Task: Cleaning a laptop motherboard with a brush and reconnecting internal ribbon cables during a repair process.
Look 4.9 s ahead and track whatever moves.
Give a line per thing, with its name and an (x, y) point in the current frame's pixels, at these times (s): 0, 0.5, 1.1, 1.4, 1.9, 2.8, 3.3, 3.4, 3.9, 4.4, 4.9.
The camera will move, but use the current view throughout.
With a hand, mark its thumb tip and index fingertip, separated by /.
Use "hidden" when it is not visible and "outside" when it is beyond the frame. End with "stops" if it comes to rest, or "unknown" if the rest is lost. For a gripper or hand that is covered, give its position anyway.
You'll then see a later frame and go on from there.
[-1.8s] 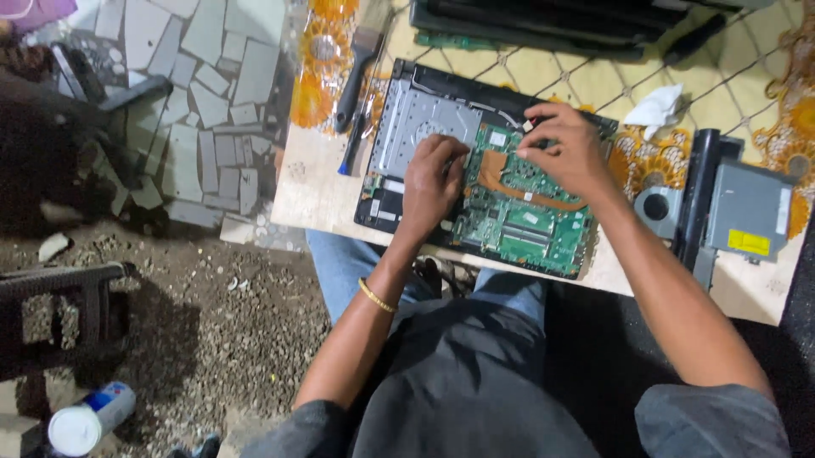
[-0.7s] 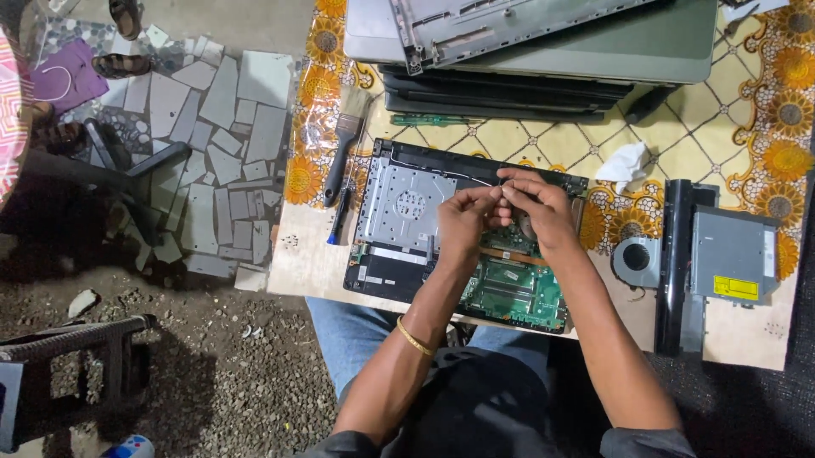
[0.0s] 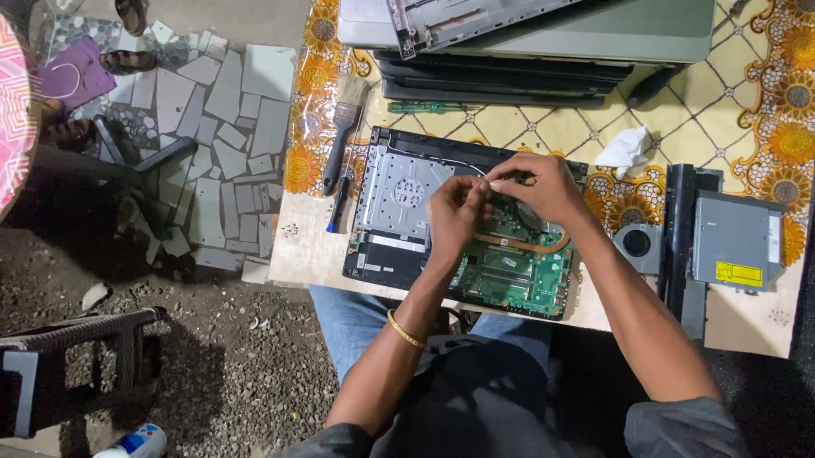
left hand: (484, 185)/(485, 186) (502, 215)/(500, 211) (448, 190)/(449, 189) (447, 193)/(449, 192) (447, 192)/(449, 191) (450, 191)/(453, 190) (474, 186)/(476, 167) (482, 185)/(476, 169) (470, 180)/(471, 172) stops

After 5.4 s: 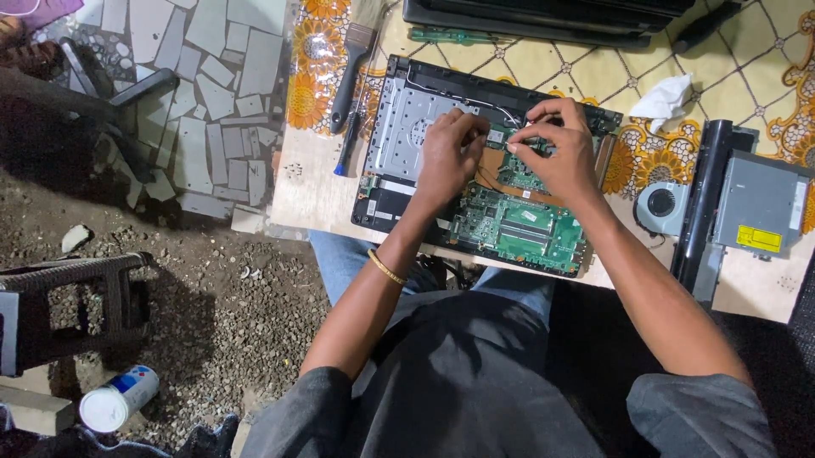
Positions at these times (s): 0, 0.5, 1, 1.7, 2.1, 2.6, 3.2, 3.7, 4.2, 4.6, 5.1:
left hand: (485, 139)/(489, 132) (491, 137)/(490, 127) (492, 137)/(489, 124) (496, 139)/(486, 123) (491, 138)/(487, 123) (491, 139)/(486, 122) (498, 140)/(487, 121) (498, 139)/(487, 119) (493, 133)/(492, 110) (486, 133)/(489, 114) (479, 130)/(484, 118)

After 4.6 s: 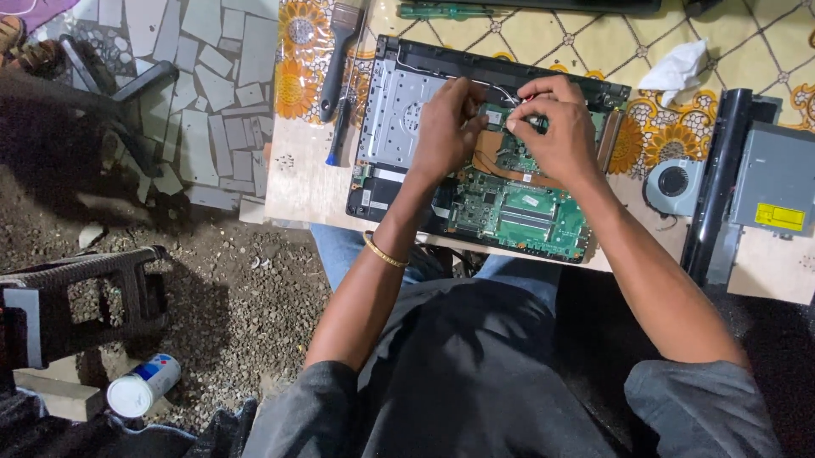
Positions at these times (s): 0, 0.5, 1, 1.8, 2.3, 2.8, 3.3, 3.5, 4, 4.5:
green-handled screwdriver: (448, 11) (448, 11) (448, 11) hidden hidden hidden hidden hidden (450, 35) (423, 95)
left hand: (481, 122)/(482, 102) (472, 120)/(476, 107) (470, 121)/(476, 107) (499, 183)/(498, 147) (497, 182)/(496, 149) (493, 178)/(494, 153) (340, 130)/(329, 116) (349, 119)/(343, 112) (421, 48)/(416, 30) (416, 111)/(416, 104)

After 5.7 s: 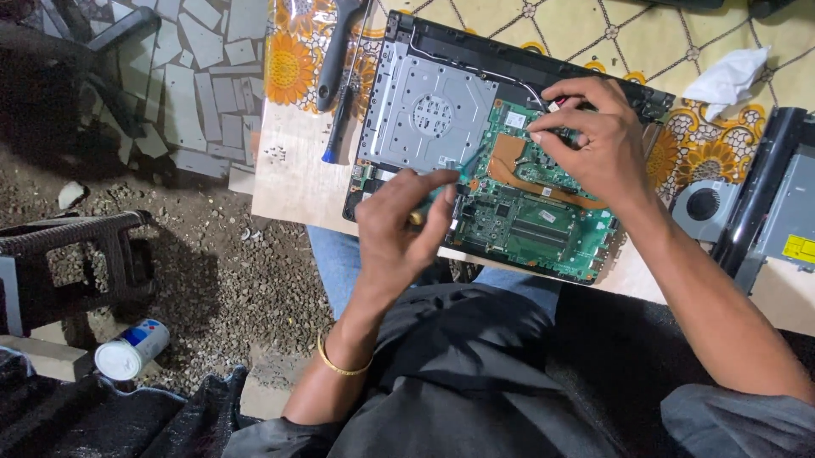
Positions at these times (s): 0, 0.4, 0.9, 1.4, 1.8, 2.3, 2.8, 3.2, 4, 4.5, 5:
green-handled screwdriver: (458, 178) (490, 167) (503, 155) (511, 158) (501, 164) (472, 170) (424, 174) (401, 182) (382, 151) (480, 177) (469, 176)
left hand: (453, 192)/(459, 175) (495, 195)/(498, 172) (508, 182)/(508, 158) (511, 189)/(514, 166) (501, 189)/(502, 168) (473, 191)/(475, 168) (419, 197)/(420, 176) (389, 205)/(396, 183) (382, 177)/(374, 147) (473, 202)/(473, 173) (465, 198)/(468, 173)
right hand: (538, 130)/(533, 132) (540, 131)/(534, 132) (540, 130)/(533, 130) (540, 129)/(536, 129) (541, 133)/(542, 119) (544, 126)/(543, 113) (552, 139)/(553, 125) (548, 128)/(549, 116) (546, 126)/(546, 112) (543, 124)/(548, 105) (541, 124)/(539, 118)

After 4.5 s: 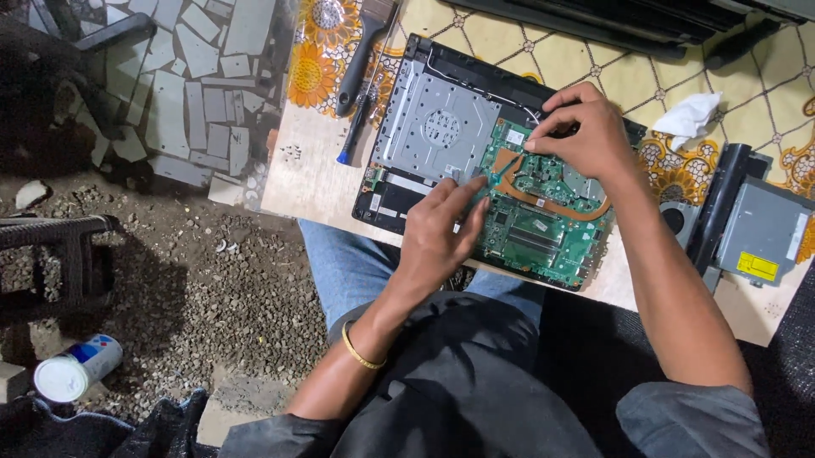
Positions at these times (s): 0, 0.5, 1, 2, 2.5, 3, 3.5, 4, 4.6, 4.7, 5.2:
green-handled screwdriver: (494, 179) (483, 180) (482, 179) (391, 95) (394, 88) (391, 83) stops
left hand: (485, 203)/(487, 177) (477, 199)/(480, 179) (472, 201)/(477, 180) (386, 130)/(388, 96) (386, 134)/(386, 96) (388, 136)/(386, 93) (394, 129)/(389, 92) (479, 156)/(481, 136) (501, 168)/(510, 142) stops

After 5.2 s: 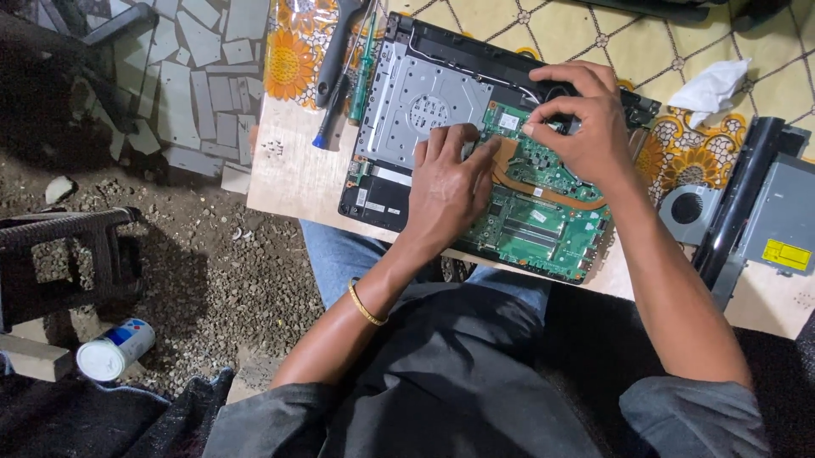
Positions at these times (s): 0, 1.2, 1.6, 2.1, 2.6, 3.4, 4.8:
left hand: (488, 162)/(497, 136) (488, 165)/(506, 130) (494, 155)/(514, 121) (493, 157)/(512, 122) (490, 178)/(507, 135) (490, 179)/(505, 137) (484, 184)/(506, 140)
right hand: (528, 127)/(534, 128) (529, 130)/(530, 123) (533, 130)/(533, 124) (531, 127)/(533, 123) (530, 125)/(533, 120) (530, 125)/(532, 121) (542, 138)/(543, 129)

